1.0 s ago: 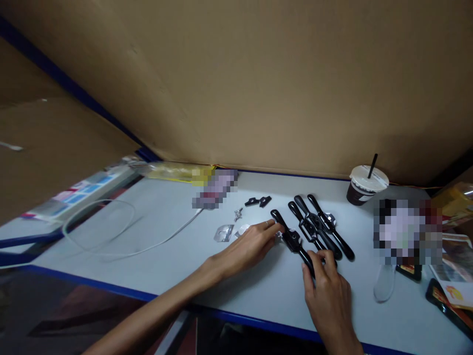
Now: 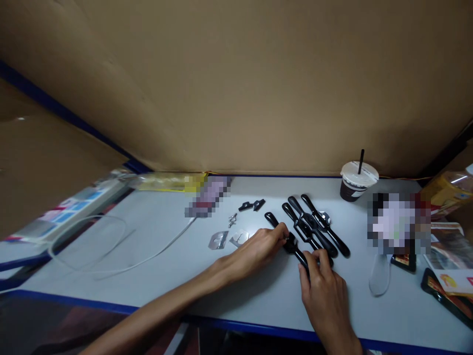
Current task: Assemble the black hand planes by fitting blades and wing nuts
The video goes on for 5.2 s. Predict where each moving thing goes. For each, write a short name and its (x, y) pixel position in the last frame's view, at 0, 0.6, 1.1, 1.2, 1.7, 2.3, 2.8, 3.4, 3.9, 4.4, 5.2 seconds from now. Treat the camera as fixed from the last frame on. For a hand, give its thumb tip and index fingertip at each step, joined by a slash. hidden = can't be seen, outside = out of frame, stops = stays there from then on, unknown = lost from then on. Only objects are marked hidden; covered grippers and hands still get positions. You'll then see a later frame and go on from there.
left hand: (283, 239)/(284, 241) (286, 241)/(286, 245) (291, 235)/(291, 240) (290, 235)/(290, 243) (289, 234)/(297, 234) (288, 234)/(294, 235) (287, 234)/(297, 234) (283, 236)/(295, 241) (285, 238)/(292, 249) (283, 242)/(301, 240) (283, 243)/(302, 238)

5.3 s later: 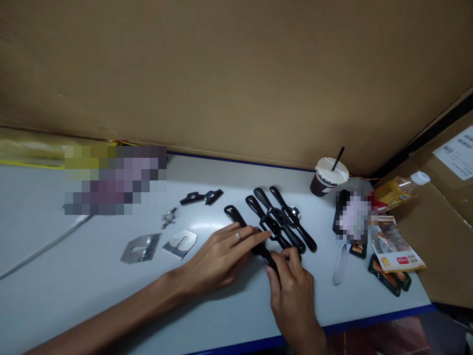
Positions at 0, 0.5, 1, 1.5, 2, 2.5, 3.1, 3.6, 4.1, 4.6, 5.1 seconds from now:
left hand: (248, 243)/(271, 234) (246, 242)/(270, 230) (243, 244)/(271, 232) (252, 237)/(255, 239) (250, 246)/(255, 231) (249, 247)/(248, 237) (251, 255)/(262, 237) (251, 259)/(259, 245) (248, 252)/(249, 239) (244, 249)/(235, 247) (227, 239)/(240, 240)

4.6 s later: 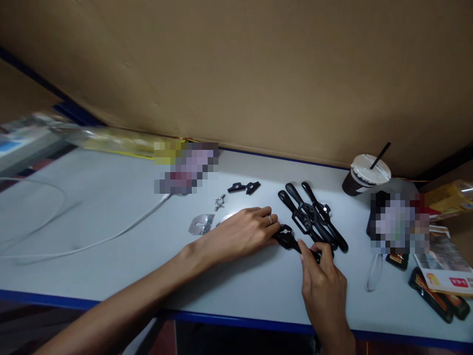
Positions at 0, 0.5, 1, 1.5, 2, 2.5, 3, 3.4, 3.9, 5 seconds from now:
black two-handled hand plane: (285, 237) (282, 236) (282, 236) (291, 245) stops
small silver wing nut: (286, 232) (284, 231) (284, 231) (292, 240) stops
left hand: (278, 238)/(271, 235) (264, 227)/(275, 229) (268, 233)/(277, 228) (280, 244)/(283, 240) (279, 244)/(284, 240) (278, 245)/(283, 241) (279, 244)/(281, 241) (278, 243)/(288, 237) (280, 248)/(290, 238) (282, 251)/(288, 243)
right hand: (311, 257)/(299, 241) (306, 256)/(302, 244) (306, 256)/(302, 244) (300, 257)/(300, 242) (300, 258)/(298, 243) (307, 261)/(296, 239) (305, 260)/(298, 240) (305, 259)/(298, 245) (299, 259)/(298, 238) (303, 260)/(298, 240)

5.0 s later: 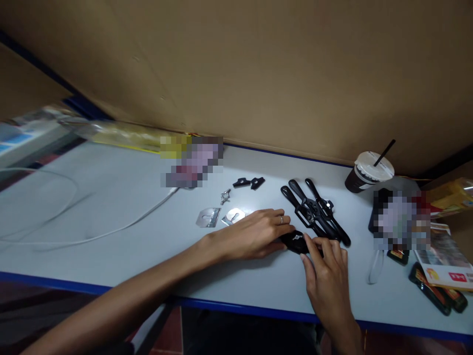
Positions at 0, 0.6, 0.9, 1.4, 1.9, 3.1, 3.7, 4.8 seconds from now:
black two-handled hand plane: (295, 241) (298, 245) (296, 244) (291, 243) (296, 242) (297, 238) (297, 242) (335, 190)
small silver wing nut: (296, 237) (299, 241) (299, 240) (298, 239) (297, 237) (300, 234) (298, 238) (338, 187)
left hand: (286, 244)/(292, 236) (286, 249)/(294, 238) (287, 249)/(297, 239) (286, 247)/(294, 240) (284, 247)/(287, 239) (284, 227)/(286, 230) (282, 229)/(285, 235) (278, 211)/(294, 204)
right hand: (307, 253)/(302, 234) (314, 249)/(310, 237) (301, 243)/(302, 238) (300, 239)/(298, 246) (328, 246)/(322, 253) (344, 277)/(335, 281) (318, 259)/(308, 251) (351, 210)/(346, 199)

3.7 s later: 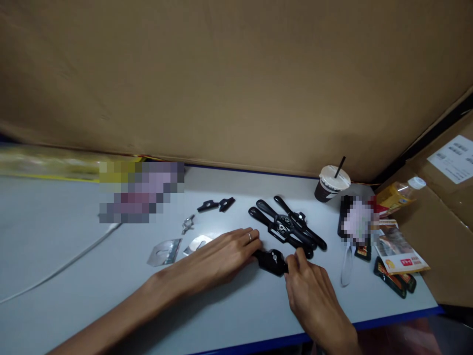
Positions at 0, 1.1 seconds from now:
black two-handled hand plane: (273, 260) (306, 202)
small silver wing nut: (274, 255) (308, 198)
left hand: (256, 249)/(260, 255) (250, 232)/(266, 222)
right hand: (295, 273)/(285, 267) (321, 218)/(316, 209)

